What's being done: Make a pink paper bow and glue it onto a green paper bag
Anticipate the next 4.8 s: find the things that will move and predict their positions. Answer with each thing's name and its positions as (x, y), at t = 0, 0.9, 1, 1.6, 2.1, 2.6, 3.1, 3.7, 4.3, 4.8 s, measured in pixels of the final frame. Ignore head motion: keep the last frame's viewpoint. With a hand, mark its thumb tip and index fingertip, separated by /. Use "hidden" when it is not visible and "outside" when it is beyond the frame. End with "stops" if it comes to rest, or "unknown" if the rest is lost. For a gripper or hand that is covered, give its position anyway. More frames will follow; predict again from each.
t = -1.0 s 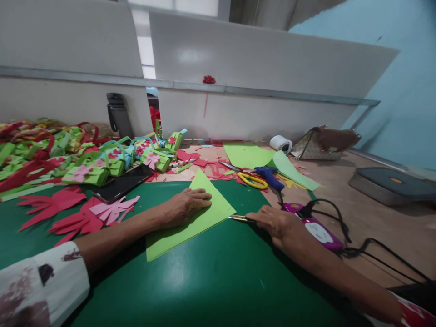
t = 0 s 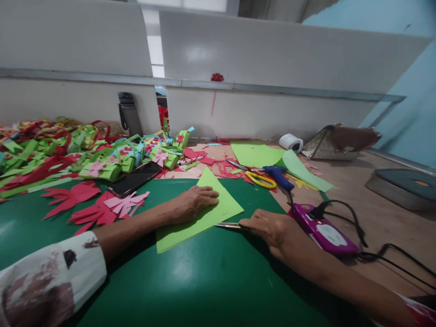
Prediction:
metal craft knife: (233, 226) (199, 239) (198, 240) (189, 244) (183, 248) (229, 202) hidden hidden hidden hidden
folded green paper sheet: (204, 210) (205, 207) (205, 207) (205, 207) (206, 208) (205, 209) (203, 210) (206, 208) (215, 208) (211, 207)
green paper strip: hidden hidden hidden hidden hidden hidden hidden (223, 196) (226, 180) (215, 178)
right hand: (266, 233)/(240, 230) (224, 238)/(207, 244) (223, 239)/(205, 244) (216, 245)/(198, 249) (207, 246)/(193, 256) (242, 210)/(224, 197) (226, 206)/(217, 188) (220, 187)/(222, 182) (234, 175)/(236, 169) (230, 197)/(225, 187)

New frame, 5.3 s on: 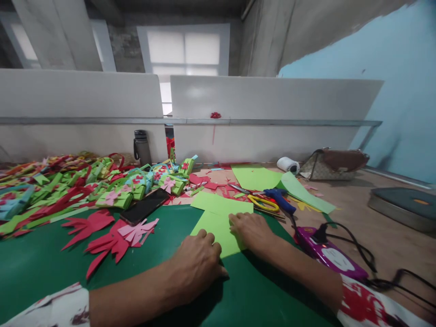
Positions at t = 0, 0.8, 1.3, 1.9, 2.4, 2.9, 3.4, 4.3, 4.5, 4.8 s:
folded green paper sheet: (217, 233) (218, 233) (220, 233) (220, 237) (220, 238) (221, 239) (221, 239) (222, 238) (221, 238) (221, 242)
left hand: (229, 277)/(214, 258) (234, 276)/(219, 257) (226, 269)/(217, 259) (213, 267)/(210, 268) (208, 256)/(206, 265) (209, 247)/(203, 260) (210, 263)/(212, 258) (213, 257)/(206, 267) (208, 252)/(205, 265) (205, 247)/(208, 257)
right hand: (232, 230)/(232, 222) (235, 234)/(230, 234) (239, 230)/(237, 221) (242, 249)/(243, 255) (237, 244)/(245, 253) (241, 268)/(231, 246) (239, 260)/(242, 267) (243, 259)/(246, 265) (238, 254)/(239, 262) (235, 241)/(229, 238)

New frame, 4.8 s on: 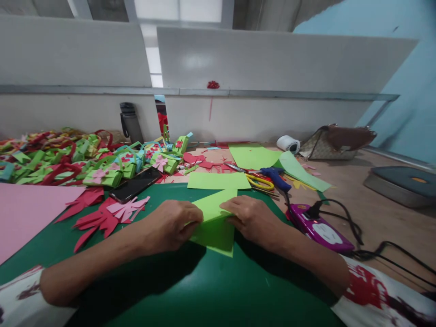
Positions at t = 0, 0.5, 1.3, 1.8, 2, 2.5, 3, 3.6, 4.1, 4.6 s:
folded green paper sheet: (213, 218) (211, 232) (205, 225) (207, 230) (209, 233) (207, 223) (205, 229) (208, 220) (210, 221) (210, 217)
left hand: (196, 223)/(198, 232) (187, 189)/(185, 196) (178, 208)/(187, 200) (208, 240)/(221, 243) (214, 234)/(220, 227) (222, 235)/(223, 243) (199, 153)/(193, 163) (185, 149)/(190, 142) unknown
right hand: (227, 217)/(222, 215) (232, 202)/(227, 190) (239, 271)/(222, 232) (245, 261)/(228, 251) (251, 261)/(223, 236) (247, 255)/(219, 238) (246, 255)/(228, 250) (252, 241)/(230, 235) (247, 219)/(247, 238) (242, 221)/(236, 214)

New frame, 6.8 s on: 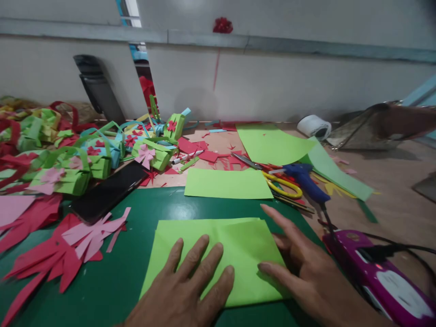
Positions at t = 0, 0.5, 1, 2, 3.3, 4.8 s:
folded green paper sheet: (215, 260) (224, 274) (228, 268) (227, 266) (221, 268) (217, 257)
left hand: (209, 298)/(231, 274) (220, 315)/(236, 287) outside/(231, 270) outside/(230, 261) (212, 303)/(223, 259) unknown
right hand: (261, 257)/(256, 207) (256, 251)/(250, 208) (254, 238)/(251, 209) (252, 237)/(252, 208) (267, 239)/(260, 213) (268, 262)/(268, 277)

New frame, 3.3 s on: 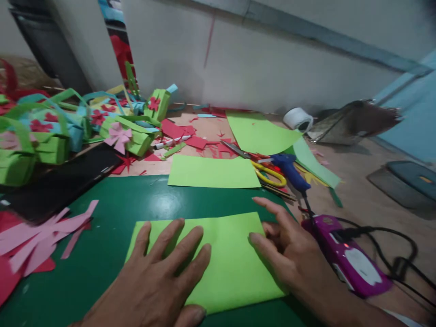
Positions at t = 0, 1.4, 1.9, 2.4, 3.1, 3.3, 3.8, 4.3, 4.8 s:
folded green paper sheet: (208, 261) (204, 250) (204, 251) (210, 263) (201, 253) (198, 259) (188, 253) stops
right hand: (256, 228)/(250, 202) (255, 251)/(255, 265) (257, 251)/(257, 265) (258, 248)/(242, 242) outside/(222, 265) outside/(226, 265) outside/(218, 248) outside/(221, 246) outside/(233, 268)

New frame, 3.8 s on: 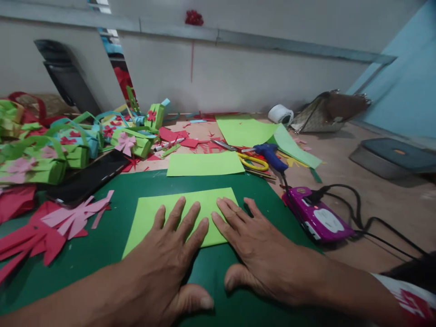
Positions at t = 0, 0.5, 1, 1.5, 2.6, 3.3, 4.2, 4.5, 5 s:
folded green paper sheet: (185, 220) (183, 217) (185, 217) (188, 215) (187, 216) (182, 217) (185, 216) (186, 215) (200, 211)
left hand: (218, 317)/(211, 223) outside/(217, 227) outside/(223, 234) outside/(170, 242) (198, 307)/(200, 245) (191, 284)/(193, 262) (190, 286)/(196, 254) (189, 288)/(196, 255) (189, 262)/(200, 246)
right hand: (220, 293)/(210, 218) (224, 295)/(213, 216) (243, 313)/(222, 231) (243, 299)/(229, 232) (235, 240)/(233, 229) (197, 245)/(214, 245) (243, 235)/(263, 240) (252, 233)/(270, 241) (242, 259)/(235, 250)

